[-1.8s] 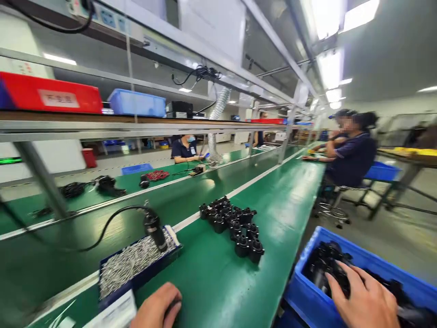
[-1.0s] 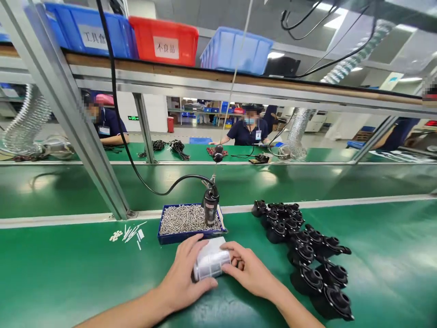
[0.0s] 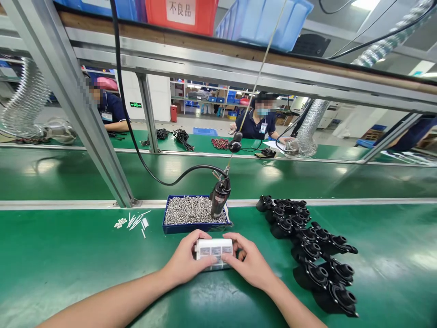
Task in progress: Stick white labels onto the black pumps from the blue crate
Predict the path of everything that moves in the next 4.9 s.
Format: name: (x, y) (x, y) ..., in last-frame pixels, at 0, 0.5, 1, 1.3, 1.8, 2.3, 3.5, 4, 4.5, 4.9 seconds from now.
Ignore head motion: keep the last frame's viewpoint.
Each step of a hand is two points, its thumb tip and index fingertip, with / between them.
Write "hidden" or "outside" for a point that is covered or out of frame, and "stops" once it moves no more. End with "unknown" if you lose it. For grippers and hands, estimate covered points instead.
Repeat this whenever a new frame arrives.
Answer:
roll of white labels: (214, 252) (213, 259) (211, 262) (212, 264) (211, 263) (216, 266) (204, 244) stops
black pump: hidden hidden hidden hidden hidden hidden hidden hidden (239, 291) (218, 261)
small white label: hidden hidden hidden hidden hidden hidden hidden hidden (262, 220) (251, 221)
small white label: hidden hidden hidden hidden hidden hidden (276, 201) (302, 199) (269, 229) (262, 224)
left hand: (214, 260)/(210, 244) (211, 248)/(208, 247) (210, 245)/(206, 251) stops
right hand: (223, 255)/(222, 239) (220, 247)/(220, 248) (223, 245)/(222, 247) (223, 245)/(224, 252) (226, 246)/(223, 248) (226, 245)/(228, 226) (266, 226)/(276, 205) (287, 225)/(303, 200) (251, 264)/(274, 233) (248, 257)/(263, 229)

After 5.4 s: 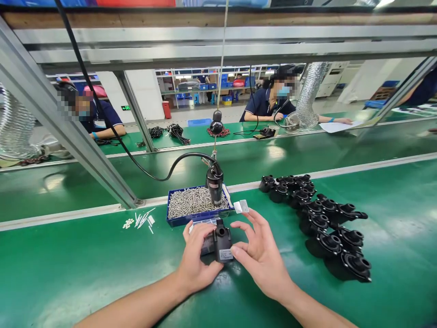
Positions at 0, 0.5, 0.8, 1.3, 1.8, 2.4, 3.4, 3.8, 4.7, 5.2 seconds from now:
black pump: (223, 243) (222, 243) (221, 243) (232, 271) (245, 298) (247, 305) stops
black pump: hidden hidden hidden hidden hidden (221, 251) (220, 245) (220, 245) (227, 293) (222, 304)
small white label: (226, 254) (225, 255) (222, 256) (234, 283) hidden hidden hidden hidden hidden hidden
small white label: (238, 208) (240, 207) hidden hidden hidden (236, 220) (222, 257) (220, 257) (228, 305) hidden
small white label: (244, 206) (246, 209) (242, 215) (251, 199) (332, 178) (246, 204) (230, 217) (228, 231) (332, 180) (296, 183)
left hand: (218, 251)/(217, 231) (220, 251)/(217, 232) (218, 252)/(216, 232) (228, 273)/(223, 248) (241, 292)/(243, 267) (222, 258)/(219, 236) (223, 252)/(218, 231) (224, 253)/(217, 232) (229, 311)/(237, 266) (219, 258)/(223, 243)
right hand: (234, 242)/(246, 210) (234, 243)/(246, 213) (236, 248)/(246, 230) (237, 243)/(254, 208) (312, 209)/(328, 179) (238, 230)/(245, 210) (225, 247)/(230, 221) (226, 252)/(228, 233) (295, 200)/(325, 183) (279, 204)/(293, 187)

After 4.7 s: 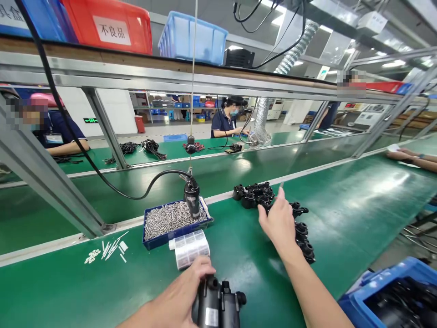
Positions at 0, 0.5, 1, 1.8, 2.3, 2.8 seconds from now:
black pump: (209, 303) (205, 313) stops
black pump: hidden (239, 214) (198, 269) (198, 260) stops
small white label: (212, 317) hidden hidden outside stops
small white label: (281, 185) (258, 190) (207, 225) (202, 271) stops
left hand: (213, 325)/(217, 274) (200, 271)/(203, 254) (214, 289)/(198, 250) (212, 275)/(195, 245) (211, 273)/(196, 247) (212, 279)/(194, 247)
right hand: (260, 204)/(278, 188) (248, 209)/(257, 193) (211, 241)/(210, 231) (200, 261)/(209, 273) (201, 263)/(209, 275) (206, 260)/(208, 247)

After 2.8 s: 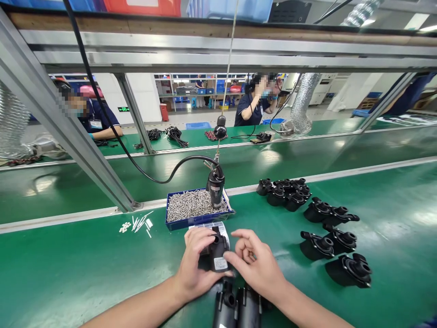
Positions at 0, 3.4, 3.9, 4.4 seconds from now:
roll of white labels: (213, 231) hidden hidden (221, 245)

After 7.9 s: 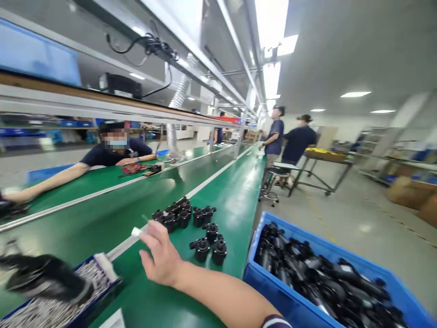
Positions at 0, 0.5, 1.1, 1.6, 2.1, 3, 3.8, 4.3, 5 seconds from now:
black pump: hidden (183, 212) outside outside outside outside outside outside outside
small white label: (136, 232) (169, 201) hidden hidden (72, 327) outside outside outside outside
small white label: (145, 219) (180, 194) (108, 272) (106, 272) (105, 266) (85, 289) (87, 296) (89, 292) (95, 290)
right hand: (145, 256)/(137, 237) (169, 221)/(168, 200) outside/(119, 267) outside/(108, 282) outside/(114, 281) outside/(100, 291) outside/(88, 319) outside/(95, 304) outside/(99, 290)

